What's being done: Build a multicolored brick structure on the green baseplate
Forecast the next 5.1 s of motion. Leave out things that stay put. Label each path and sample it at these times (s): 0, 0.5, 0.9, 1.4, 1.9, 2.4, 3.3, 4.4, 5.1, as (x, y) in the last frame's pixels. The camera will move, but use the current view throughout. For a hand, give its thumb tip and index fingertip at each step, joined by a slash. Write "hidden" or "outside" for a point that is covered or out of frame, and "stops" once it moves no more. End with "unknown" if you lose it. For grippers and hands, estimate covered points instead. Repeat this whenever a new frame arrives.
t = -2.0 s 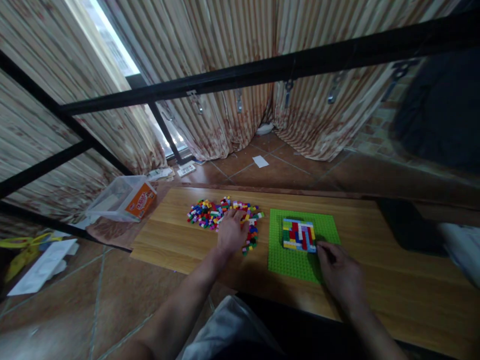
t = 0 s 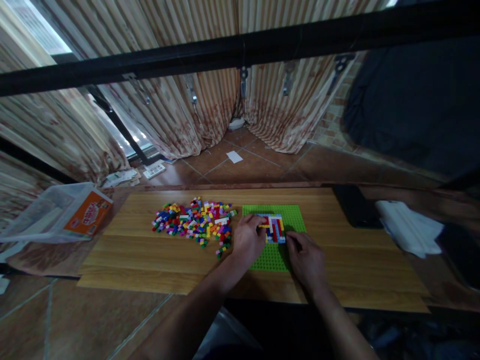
long white brick: (221, 221) (221, 221) (221, 221) (221, 221) (221, 221) (221, 221) (221, 221) (221, 253) (204, 254)
small red brick: hidden hidden hidden hidden hidden hidden hidden (229, 245) (219, 228)
left hand: (261, 228)/(267, 224) (261, 225)/(258, 216) (263, 223)/(256, 213) (264, 225)/(257, 214) (210, 243)/(212, 238) (220, 252)/(218, 252) (218, 224)/(222, 225) (224, 261)/(224, 257) (202, 260)/(208, 259)
right hand: (289, 238)/(284, 235) (289, 238)/(284, 236) (289, 238)/(285, 236) (288, 239)/(285, 236) (288, 240)/(287, 236) (289, 241)/(289, 237) (288, 240)/(288, 237) (225, 248)/(225, 245) (221, 228)/(217, 225)

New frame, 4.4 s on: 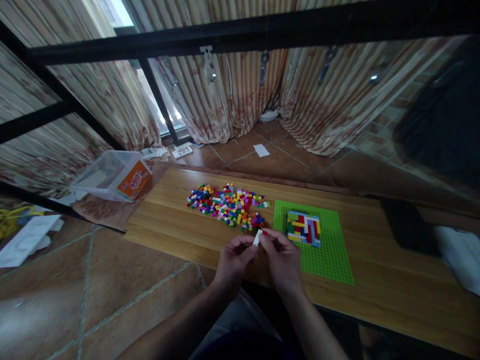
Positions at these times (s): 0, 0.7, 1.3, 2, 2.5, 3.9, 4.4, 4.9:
long white brick: (257, 238) (237, 236) (272, 252) (306, 244) (294, 230) stops
small red brick: (265, 233) (250, 215) hidden hidden hidden hidden hidden hidden
left hand: (261, 246)/(258, 243) (236, 240)/(238, 241) (269, 247)/(271, 255) (284, 246)/(288, 240) (289, 248)/(291, 231) (290, 249)/(289, 232) (288, 253)/(291, 230) (269, 241)/(271, 224)
right hand: (261, 235)/(260, 232) (252, 216)/(247, 212) (282, 255)/(274, 250) (317, 251)/(311, 246) (305, 232)/(300, 231) (307, 227)/(316, 218) (306, 227)/(315, 218) (321, 232)/(326, 222)

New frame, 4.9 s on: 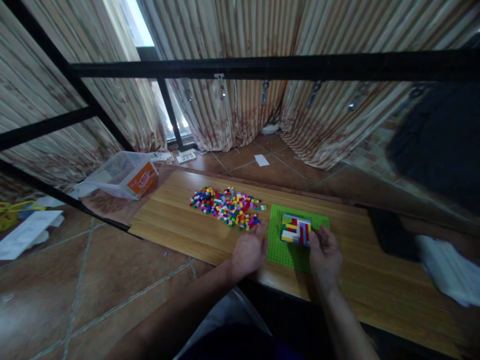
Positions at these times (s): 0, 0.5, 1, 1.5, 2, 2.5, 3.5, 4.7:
left hand: (265, 240)/(268, 225) (254, 225)/(257, 223) (256, 225)/(260, 225) (259, 223)/(259, 225) (260, 218)/(262, 221) (289, 241)/(290, 238) (283, 237)/(285, 238) (284, 231)/(283, 235)
right hand: (312, 233)/(318, 226) (321, 254)/(321, 247) (319, 254)/(315, 249) stops

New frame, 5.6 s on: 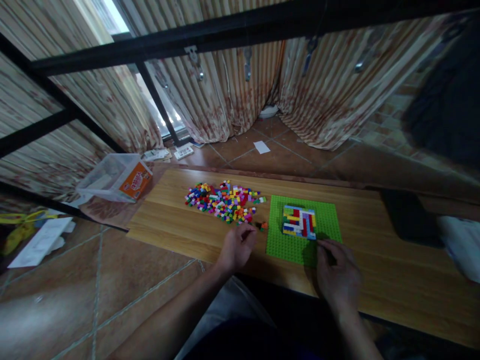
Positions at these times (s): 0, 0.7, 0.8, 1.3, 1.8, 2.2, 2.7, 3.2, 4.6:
pink brick: hidden hidden hidden hidden hidden (252, 209) (253, 209) (281, 232) (290, 228)
left hand: (255, 233)/(257, 239) (246, 224)/(250, 217) (247, 221)/(252, 216) (249, 218)/(252, 215) (247, 217)/(251, 220) (247, 216)/(250, 215) (250, 211)/(249, 212) (286, 234)/(284, 233) (287, 229)/(287, 232)

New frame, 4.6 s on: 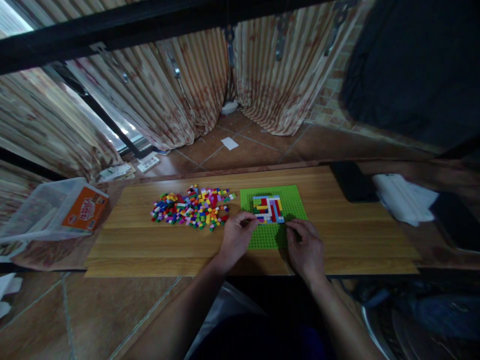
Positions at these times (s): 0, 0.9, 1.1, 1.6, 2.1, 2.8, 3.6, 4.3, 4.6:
pile of loose multicolored bricks: (191, 208) (191, 208) (191, 208) (191, 208) (191, 208) (191, 208) (196, 211) (197, 220) (197, 223)
left hand: (258, 221)/(259, 223) (257, 220)/(258, 221) (257, 218)/(258, 219) (263, 215)/(258, 217) (254, 216)/(253, 220) (213, 229)/(215, 229) (178, 202)/(183, 195) (172, 209)/(179, 200) (170, 208)/(177, 200)
right hand: (290, 229)/(284, 225) (290, 229)/(285, 225) (290, 229)/(284, 225) (290, 230)/(286, 226) (290, 230)/(287, 227) (248, 220)/(247, 212) (203, 202)/(201, 193) (198, 205)/(198, 201) (186, 205)/(187, 207)

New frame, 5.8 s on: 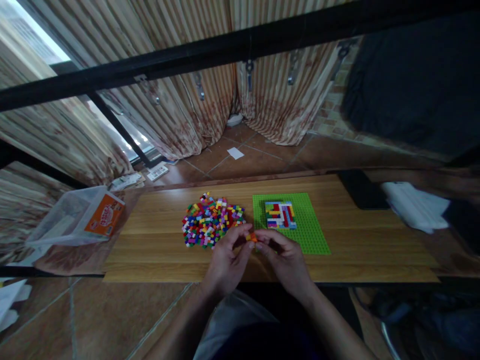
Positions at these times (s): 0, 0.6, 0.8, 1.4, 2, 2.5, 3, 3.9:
small orange brick: (253, 239) (266, 250) (267, 251) (259, 253) (254, 247) (252, 242) (250, 246) (242, 225)
small yellow brick: (250, 237) hidden hidden hidden (253, 242) (250, 239) (247, 239) (236, 238)
left hand: (253, 242)/(254, 228) (266, 248)/(263, 247) (269, 248)/(264, 248) (260, 247)/(257, 246) (254, 245)/(255, 240) (256, 241)/(253, 238) (249, 236)/(247, 237) (238, 237)/(236, 236)
right hand: (256, 245)/(254, 235) (263, 255)/(262, 248) (265, 255)/(264, 249) (261, 248)/(257, 245) (255, 243)/(254, 243) (253, 239)/(251, 244) (251, 238)/(249, 249) (248, 223)/(240, 227)

